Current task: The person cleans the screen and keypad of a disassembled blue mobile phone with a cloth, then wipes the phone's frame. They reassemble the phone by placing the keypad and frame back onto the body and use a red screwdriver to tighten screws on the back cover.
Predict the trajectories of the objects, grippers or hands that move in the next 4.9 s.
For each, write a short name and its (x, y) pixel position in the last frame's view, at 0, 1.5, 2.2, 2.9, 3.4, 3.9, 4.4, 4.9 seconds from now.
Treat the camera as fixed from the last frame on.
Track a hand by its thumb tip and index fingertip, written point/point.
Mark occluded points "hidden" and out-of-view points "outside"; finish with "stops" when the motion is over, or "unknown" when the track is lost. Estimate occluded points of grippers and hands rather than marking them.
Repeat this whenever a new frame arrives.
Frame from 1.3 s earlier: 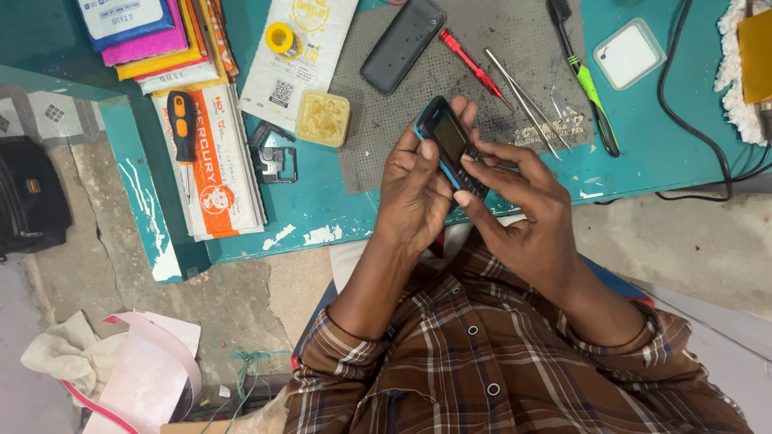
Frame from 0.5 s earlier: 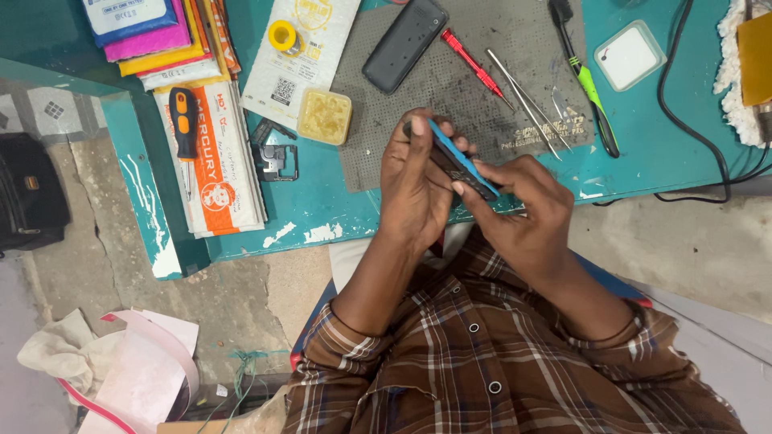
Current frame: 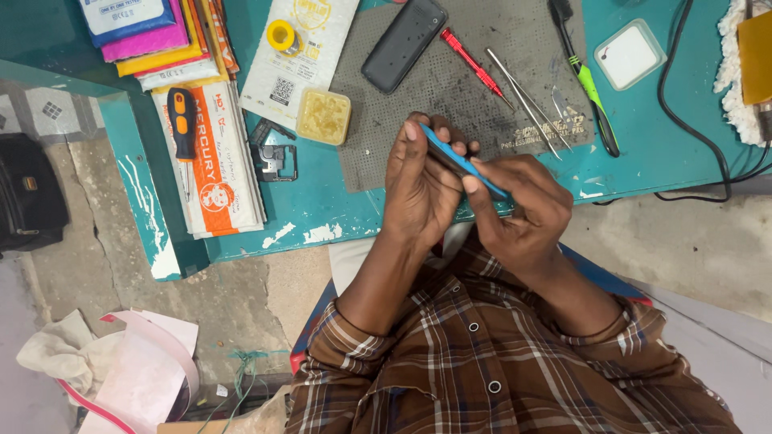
blue mobile phone: (461, 162) (476, 151) (458, 152) (465, 152) (458, 148) (458, 152) (458, 139) (453, 137)
left hand: (410, 125)/(430, 124) (452, 165)/(439, 131) (447, 165)/(446, 148) (450, 159)/(449, 148) (452, 157)/(448, 146) (439, 159)/(438, 147) (435, 150)/(434, 131) (430, 145)/(432, 123)
right hand: (469, 178)/(477, 159) (493, 157)/(502, 127) (473, 162)/(472, 141) (475, 154)/(472, 143) (460, 159)/(461, 144) (462, 159)/(464, 135) (461, 151)/(455, 128) (458, 144)/(453, 127)

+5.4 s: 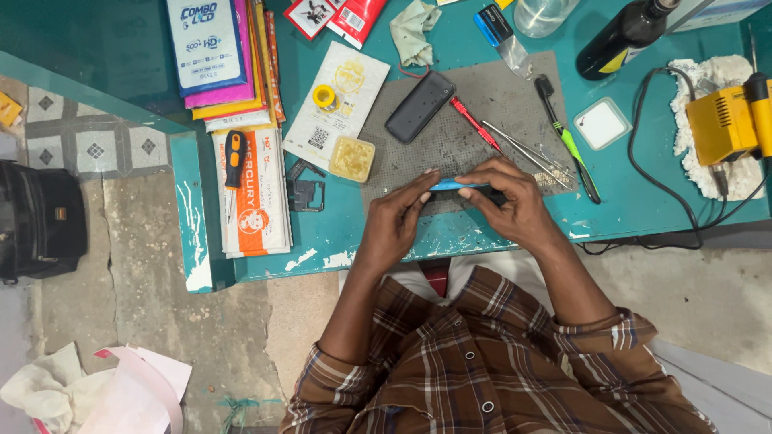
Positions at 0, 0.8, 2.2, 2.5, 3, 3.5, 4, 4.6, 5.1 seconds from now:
metal tweezers: (525, 151) (525, 151) (525, 151) (525, 151) (525, 151) (525, 151) (525, 151) (519, 149) (534, 129)
left hand: (429, 196)/(438, 175) (433, 189)/(440, 174) (458, 198)/(458, 176) (457, 202)/(459, 186) (441, 189)/(438, 171) (441, 187)/(440, 173) (436, 196)/(437, 184) (396, 190)/(392, 182) (394, 193)/(393, 193)
right hand: (461, 195)/(458, 180) (490, 189)/(484, 173) (472, 206)/(474, 184) (468, 202)/(472, 183) (462, 197)/(461, 177) (473, 193)/(471, 171) (485, 195)/(478, 182) (519, 157)/(521, 144) (508, 145)/(503, 138)

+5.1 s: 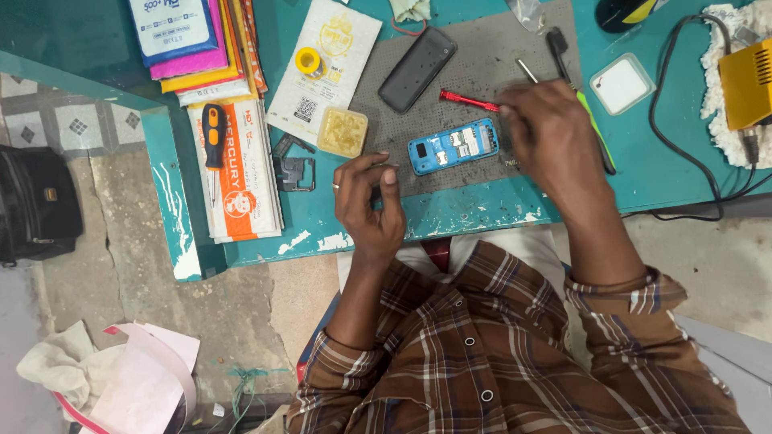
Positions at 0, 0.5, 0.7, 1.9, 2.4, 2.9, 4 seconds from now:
red screwdriver: (475, 102) (468, 111) (468, 110) hidden hidden hidden (532, 150)
metal tweezers: (544, 93) (550, 108) stops
left hand: (391, 168)/(390, 167) (395, 99)/(399, 94) (396, 81)/(397, 86) (439, 168)/(428, 170) (433, 169)/(418, 172) (426, 171)/(410, 169) (461, 194)/(440, 172)
right hand: (514, 111)/(509, 103) (504, 124)/(483, 110) (504, 125)/(482, 106) unknown

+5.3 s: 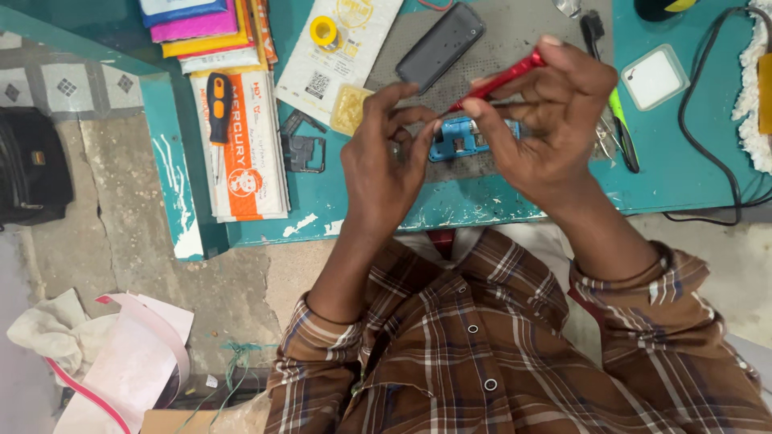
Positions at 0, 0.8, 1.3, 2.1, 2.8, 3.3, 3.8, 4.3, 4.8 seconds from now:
red screwdriver: (492, 84) (440, 108) (435, 106) (431, 108) (431, 109) (428, 115) (434, 114) (429, 110) (429, 121)
left hand: (432, 125)/(406, 92) (434, 156)/(400, 111) (456, 162)/(398, 110) (456, 164)/(392, 104) (454, 163)/(392, 101) stops
right hand: (475, 104)/(545, 48) (435, 126)/(454, 92) (436, 124)/(443, 96) (431, 123)/(442, 102) (427, 122)/(438, 92) (424, 129)/(426, 94) (425, 128)/(435, 92) (426, 133)/(430, 96) (423, 131)/(427, 97)

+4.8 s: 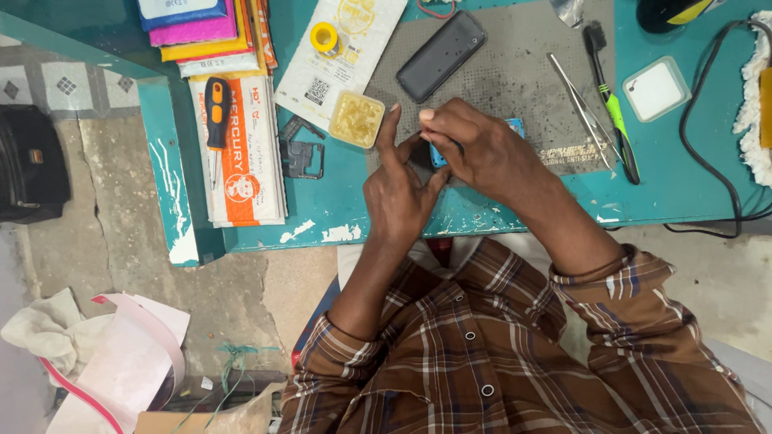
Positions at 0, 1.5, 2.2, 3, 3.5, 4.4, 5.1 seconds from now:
red screwdriver: (429, 128) (638, 129) (612, 127) (608, 126) (611, 125) (581, 182) (558, 178)
left hand: (449, 170)/(391, 108) (431, 131)/(404, 89) (441, 53)/(436, 51) (439, 72)/(425, 70) (455, 174)/(442, 149) (491, 198)/(475, 172) (482, 199)/(455, 162)
right hand: (422, 138)/(427, 105) (591, 130)/(720, 112) (570, 125)/(688, 88) (565, 127)/(682, 93) (564, 144)/(691, 109) (536, 193)/(649, 172) (517, 190)/(614, 151)

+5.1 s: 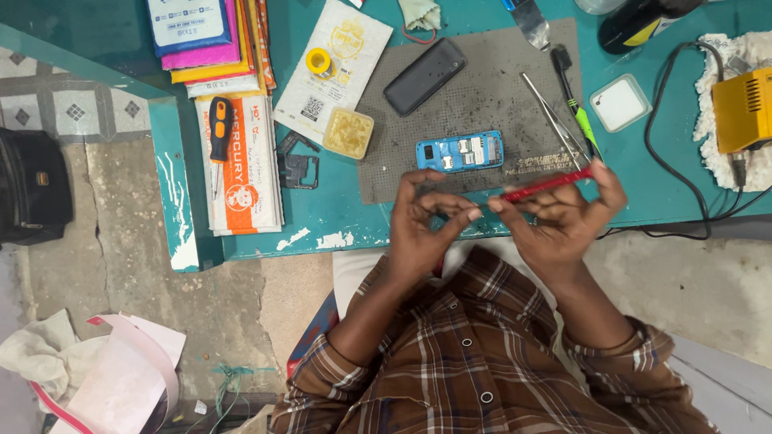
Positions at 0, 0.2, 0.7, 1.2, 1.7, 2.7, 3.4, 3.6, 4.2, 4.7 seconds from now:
red screwdriver: (539, 187) (509, 144) (489, 116) (479, 118) (477, 119) (474, 115) (471, 118) (475, 120) (468, 121) (466, 120)
left hand: (471, 209)/(444, 175) (450, 176)/(420, 138) (449, 159)/(441, 96) (439, 160)/(438, 100) (440, 160)/(439, 99) (476, 175)/(427, 98) stops
right hand: (502, 199)/(587, 159) (495, 167)/(555, 114) (474, 128)/(507, 93) (466, 130)/(488, 95) (464, 133)/(485, 95) (463, 128)/(480, 94) (461, 130)/(480, 99) (461, 131)/(481, 99) (458, 135)/(468, 93) (458, 135)/(466, 87)

